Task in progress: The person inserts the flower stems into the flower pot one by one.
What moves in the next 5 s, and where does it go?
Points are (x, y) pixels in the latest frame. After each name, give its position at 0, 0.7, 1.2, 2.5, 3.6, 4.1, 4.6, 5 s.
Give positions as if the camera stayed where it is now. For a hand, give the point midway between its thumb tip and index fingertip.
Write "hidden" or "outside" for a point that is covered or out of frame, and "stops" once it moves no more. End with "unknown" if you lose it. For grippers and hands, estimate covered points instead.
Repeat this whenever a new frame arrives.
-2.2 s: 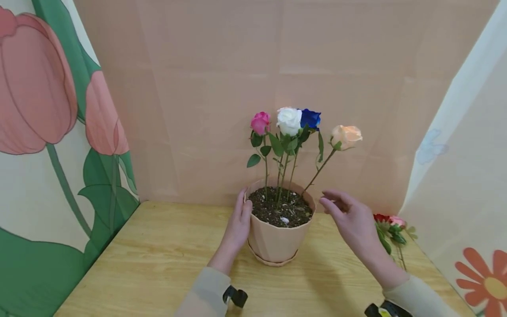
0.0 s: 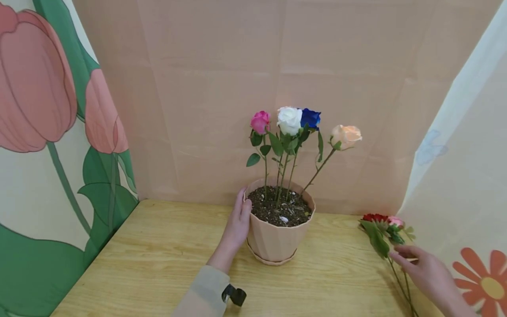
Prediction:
red sunflower stem: (380, 244) (380, 244) (381, 245) (380, 235) (397, 201) (393, 191) (391, 168) (377, 151)
right hand: (403, 250) (398, 265) (399, 270) (397, 262) (392, 235) (383, 223) (379, 206) (365, 191)

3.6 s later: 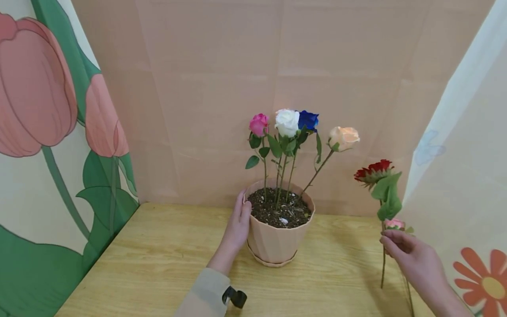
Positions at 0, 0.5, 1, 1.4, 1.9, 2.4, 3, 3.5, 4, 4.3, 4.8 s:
red sunflower stem: (384, 201) (381, 189) (383, 168) (371, 151) (346, 138) (322, 139) (307, 143) (303, 145) (300, 151) (300, 154) (300, 156)
right hand: (392, 236) (383, 224) (377, 206) (363, 192) (341, 177) (319, 171) (307, 173) (305, 175) (303, 183) stops

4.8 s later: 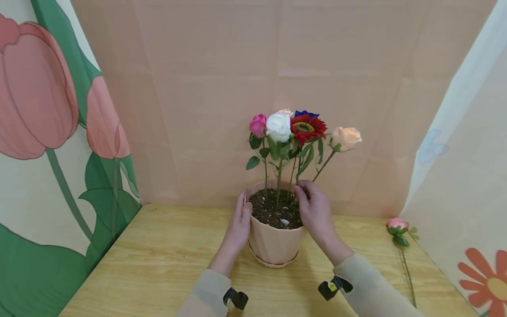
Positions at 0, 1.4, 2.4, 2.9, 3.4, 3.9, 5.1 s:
right hand: (305, 188) (305, 190) (311, 190) (323, 193) (345, 199) (366, 208) (418, 233)

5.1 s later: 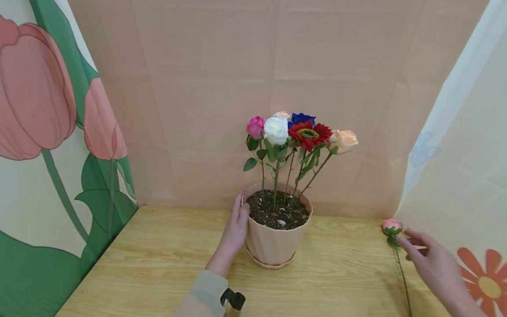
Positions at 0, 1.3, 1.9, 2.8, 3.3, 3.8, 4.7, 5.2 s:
light pink rose stem: (397, 253) (397, 253) (397, 253) (396, 252) (397, 251) (396, 243) (387, 213) (379, 203)
right hand: (411, 233) (414, 265) (412, 269) (408, 271) (409, 272) (409, 263) (393, 238) (380, 232)

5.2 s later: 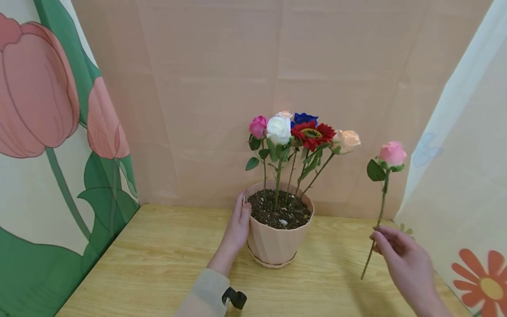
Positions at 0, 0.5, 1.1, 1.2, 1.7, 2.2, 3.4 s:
light pink rose stem: (383, 203) (374, 190) (358, 173) (355, 170) (328, 155) (309, 160) (295, 166)
right hand: (382, 232) (370, 224) (349, 207) (345, 204) (322, 189) (307, 186) (298, 192)

